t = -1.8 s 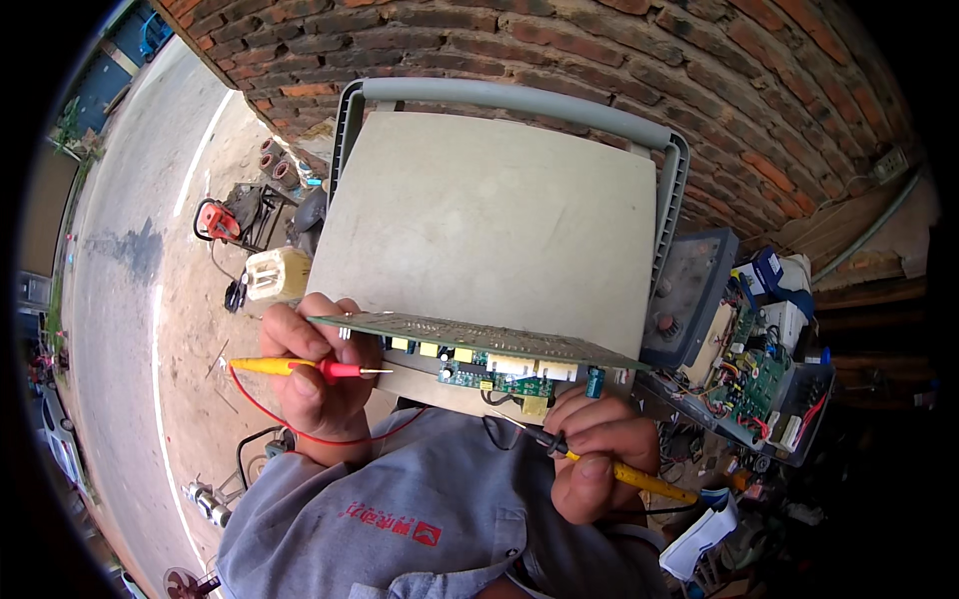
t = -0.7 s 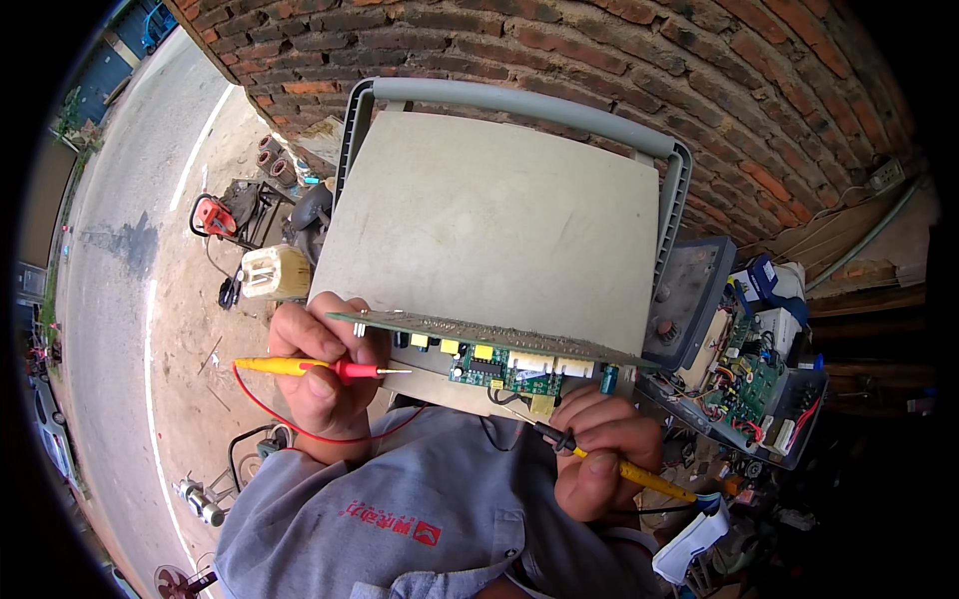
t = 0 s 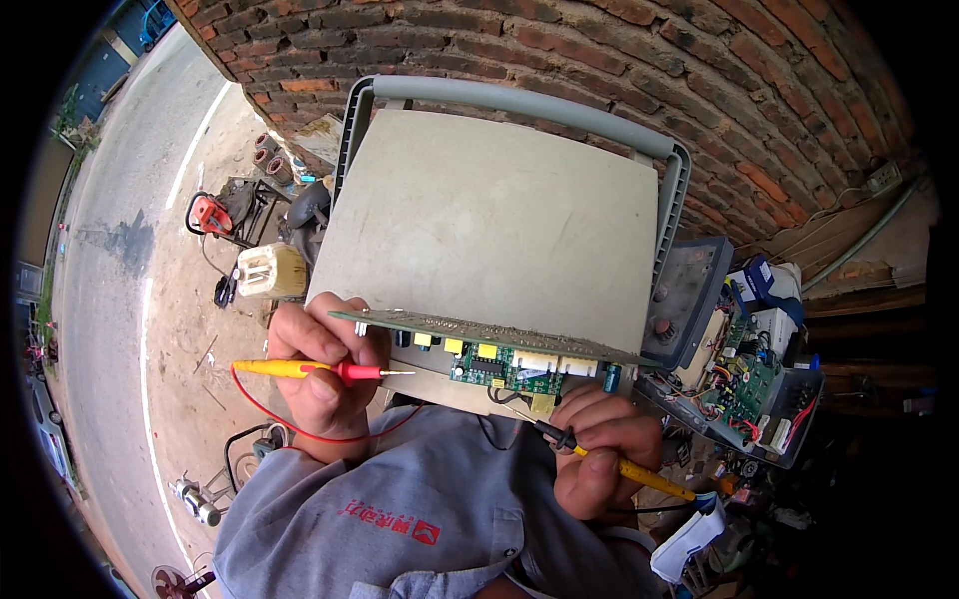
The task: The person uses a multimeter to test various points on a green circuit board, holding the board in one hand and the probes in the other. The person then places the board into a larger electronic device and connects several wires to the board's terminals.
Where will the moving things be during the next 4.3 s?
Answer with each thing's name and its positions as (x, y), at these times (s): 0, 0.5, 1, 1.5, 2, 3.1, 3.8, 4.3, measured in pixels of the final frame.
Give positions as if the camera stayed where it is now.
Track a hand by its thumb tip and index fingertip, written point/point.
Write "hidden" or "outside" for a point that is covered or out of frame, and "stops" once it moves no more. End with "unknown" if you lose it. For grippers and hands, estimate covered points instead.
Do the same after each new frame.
green circuit board: (501, 346) (501, 346) (500, 345) (502, 346) (502, 346) (501, 347) (493, 351) (483, 364)
left hand: (317, 390)/(325, 354) (317, 401)/(327, 350) (316, 389)/(326, 354) (319, 402)/(328, 351) (319, 396)/(326, 355) (322, 399)/(330, 358) (276, 382)/(285, 343) (299, 388)/(309, 335)
right hand: (594, 462)/(590, 431) (595, 462)/(590, 432) (592, 462)/(591, 430) (592, 462)/(592, 431) (593, 462)/(592, 431) (593, 463)/(590, 434) (598, 475)/(595, 441) (565, 492)/(577, 460)

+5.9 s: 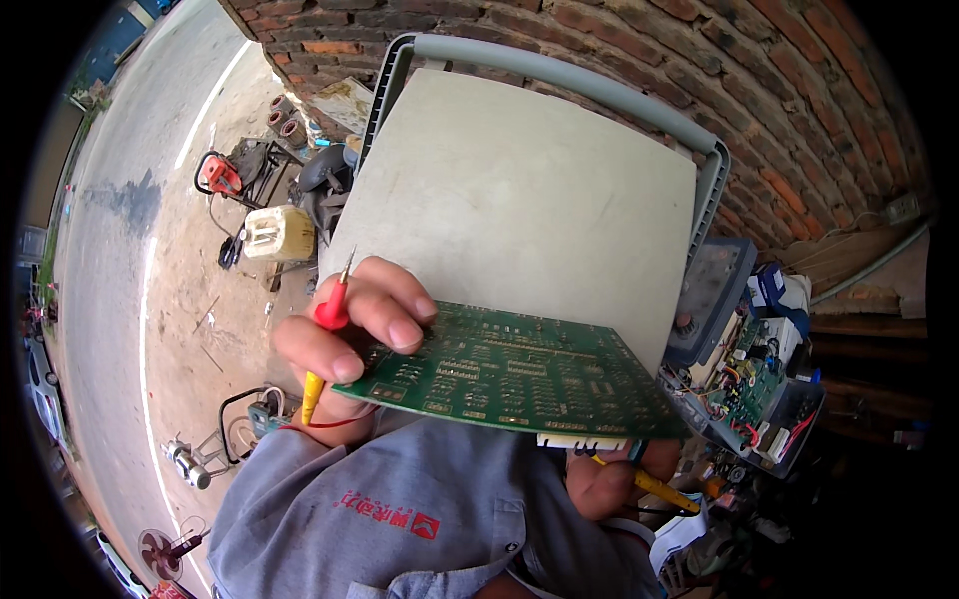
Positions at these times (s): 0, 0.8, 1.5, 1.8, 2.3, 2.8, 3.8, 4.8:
green circuit board: (509, 374) (521, 361) (521, 358) (518, 363) (514, 372) (516, 381) (513, 354) (523, 342)
yellow multimeter probe with red tip: (321, 352) (330, 338) (331, 337) (327, 343) (322, 351) (321, 352) (327, 327) (337, 314)
left hand: (349, 392)/(344, 373) (371, 383)/(369, 332) (374, 370)/(370, 325) (374, 383)/(365, 337) (368, 382)/(354, 366) (336, 380)/(335, 372) (361, 347)/(351, 308) (374, 333)/(371, 288)
right hand: (614, 478)/(609, 442) (625, 464)/(616, 431) (623, 466)/(616, 430) (621, 463)/(615, 429) (621, 473)/(595, 442) (607, 479)/(615, 444) (597, 464)/(607, 439) (608, 471)/(607, 432)

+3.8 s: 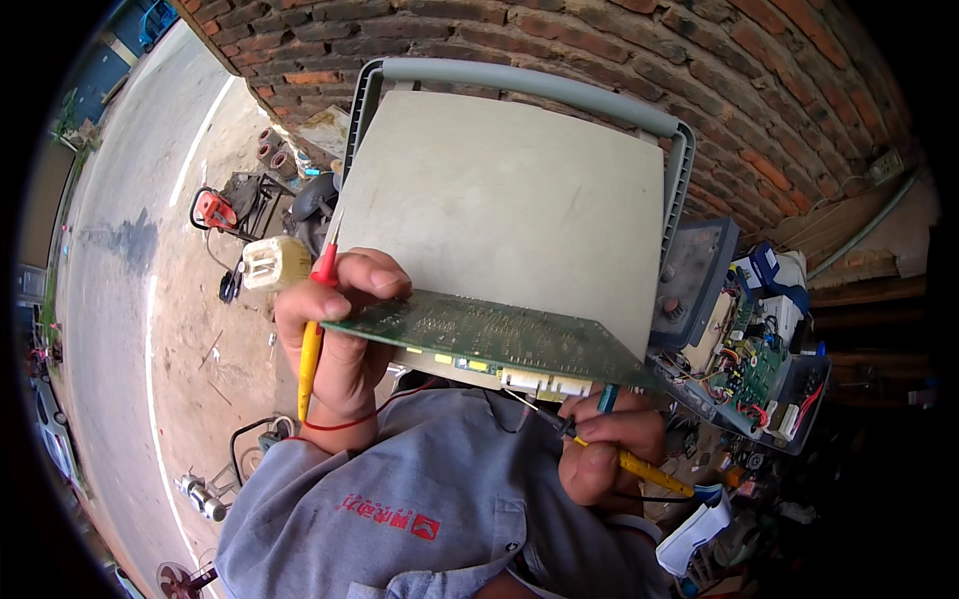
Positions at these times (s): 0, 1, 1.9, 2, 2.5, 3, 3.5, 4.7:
green circuit board: (489, 341) (495, 328) (500, 323) (502, 323) (500, 323) (500, 322) (511, 300) (470, 281)
yellow multimeter probe with red tip: (315, 326) (323, 315) (330, 308) (331, 308) (330, 307) (330, 306) (354, 300) (322, 244)
yellow multimeter probe with black tip: (617, 455) (618, 451) (616, 450) (617, 449) (615, 451) (615, 451) (620, 436) (642, 351)
left hand: (346, 343)/(336, 309) (357, 330)/(352, 289) (360, 321)/(361, 275) (361, 321)/(363, 275) (359, 323)/(362, 278) (359, 322)/(363, 274) (411, 306)/(392, 242) (380, 192)/(429, 198)
right hand: (587, 447)/(596, 422) (598, 453)/(597, 417) (599, 448)/(597, 414) (599, 448)/(597, 414) (597, 449)/(596, 416) (595, 447)/(596, 415) (600, 428)/(605, 400) (547, 378)/(630, 272)

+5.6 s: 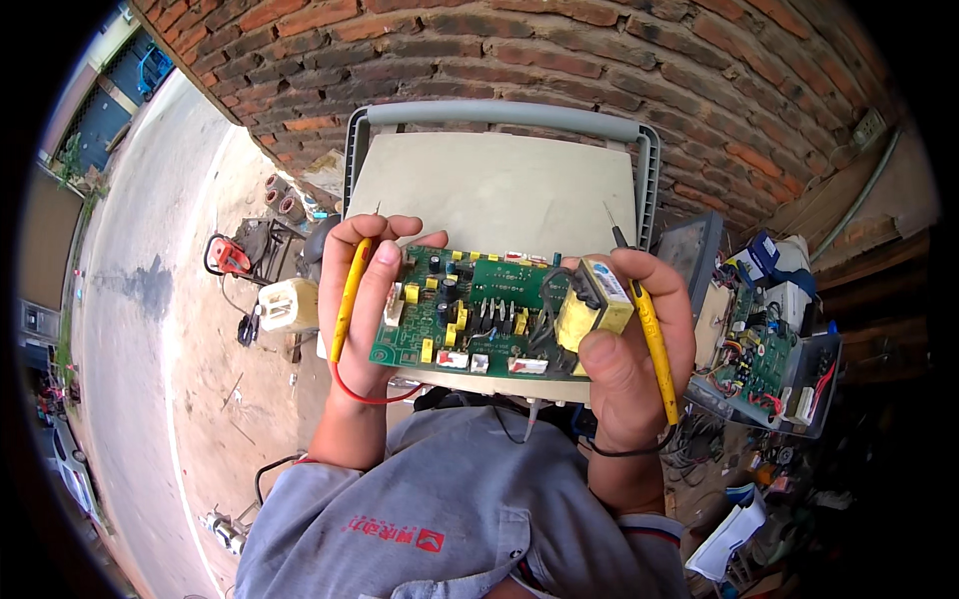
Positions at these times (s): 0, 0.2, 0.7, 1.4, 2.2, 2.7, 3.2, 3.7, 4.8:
green circuit board: (491, 313) (490, 318) (493, 322) (507, 319) (471, 255) (480, 287) (479, 320) stops
yellow multimeter probe with red tip: (354, 279) (354, 283) (356, 288) (370, 290) (330, 301) (326, 321) (323, 326) (323, 324) (301, 329)
yellow multimeter probe with black tip: (649, 322) (648, 325) (647, 327) (647, 366) (581, 372) (624, 354) (614, 361) (613, 361) (637, 370)
left hand: (386, 243)/(385, 218) (388, 250)/(385, 223) (391, 253)/(387, 225) (409, 258)/(399, 216) (388, 278)/(355, 236) (386, 300)/(345, 284) (372, 311)/(340, 300) (365, 314)/(341, 301) (301, 305)/(286, 249)
right hand: (584, 345)/(620, 248) (581, 354)/(619, 255) (587, 361)/(621, 263) (583, 391)/(637, 295) (548, 367)/(555, 321) (561, 351)/(618, 267) (562, 354)/(595, 288) (563, 356)/(591, 296) (603, 355)/(634, 289)

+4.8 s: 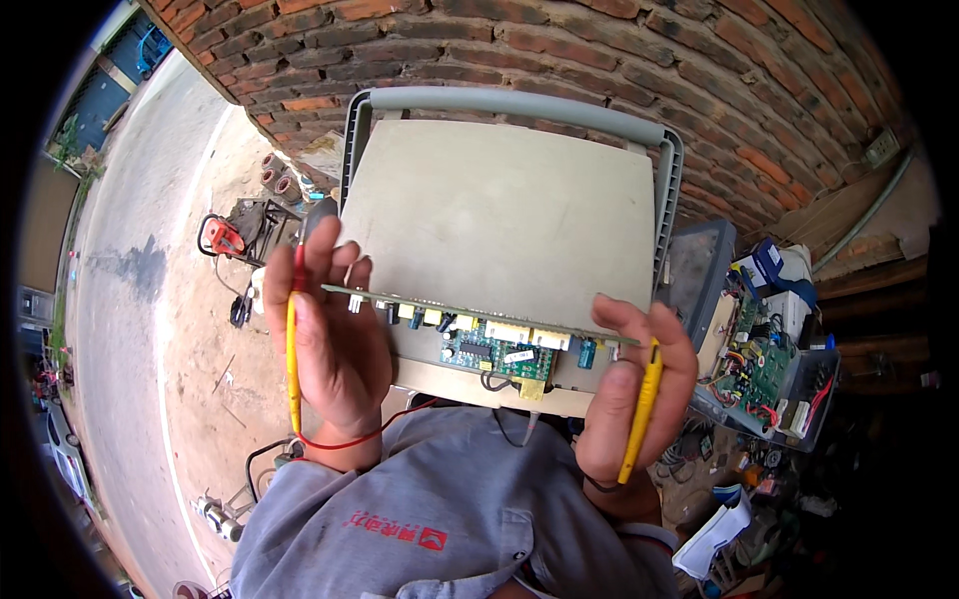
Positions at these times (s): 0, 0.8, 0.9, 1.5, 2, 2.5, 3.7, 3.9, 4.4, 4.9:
yellow multimeter probe with red tip: (294, 338) (327, 415) (332, 421) (380, 429) (386, 427) (387, 426) (371, 420) (370, 417) (336, 405) (336, 403)
yellow multimeter probe with black tip: (649, 392) (603, 454) (595, 458) (584, 458) (583, 456) (582, 456) (585, 451) (591, 448) (537, 452) (527, 450)
left hand: (292, 312)/(276, 250) (348, 432)/(350, 364) (350, 435)/(356, 380) (449, 389)/(419, 366) (458, 371)/(428, 363) (457, 370)/(430, 363) (446, 371)/(426, 356) (454, 366)/(427, 351) (415, 348)/(406, 341) (414, 348)/(410, 345)
right hand: (616, 376)/(651, 307) (527, 439)/(561, 390) (518, 430)/(552, 383) (521, 408)/(544, 377) (515, 407)/(543, 379) (514, 407)/(541, 379) (511, 396)/(539, 373) (512, 390)/(542, 370) (481, 396)/(523, 403) (471, 398)/(516, 399)

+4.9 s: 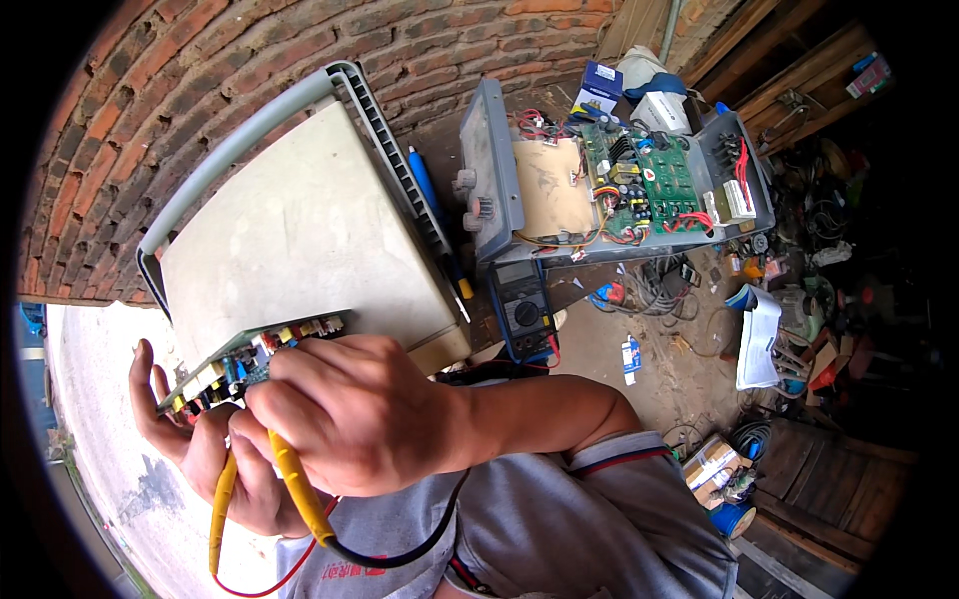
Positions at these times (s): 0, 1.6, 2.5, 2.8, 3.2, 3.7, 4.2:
green circuit board: (252, 359) (252, 359) (268, 340) (261, 252) (622, 166) (642, 174) (639, 202)
yellow multimeter probe with red tip: (225, 487) (308, 553) (180, 373) (195, 302) (233, 301) (243, 295) (243, 295)
yellow multimeter probe with black tip: (288, 463) (311, 530) (183, 352) (195, 276) (241, 261) stops
left hand: (223, 420)/(243, 414) (278, 499)/(235, 464) (163, 335)/(159, 336) (190, 252)/(184, 249) (211, 251)/(229, 215) (176, 337)/(163, 260) (607, 291)/(586, 258)
right hand: (262, 436)/(295, 415) (292, 522)/(265, 516) (336, 356)/(349, 252) (338, 341)/(374, 208) (642, 221)/(669, 165) (662, 189)/(655, 156) (666, 182)/(649, 152)

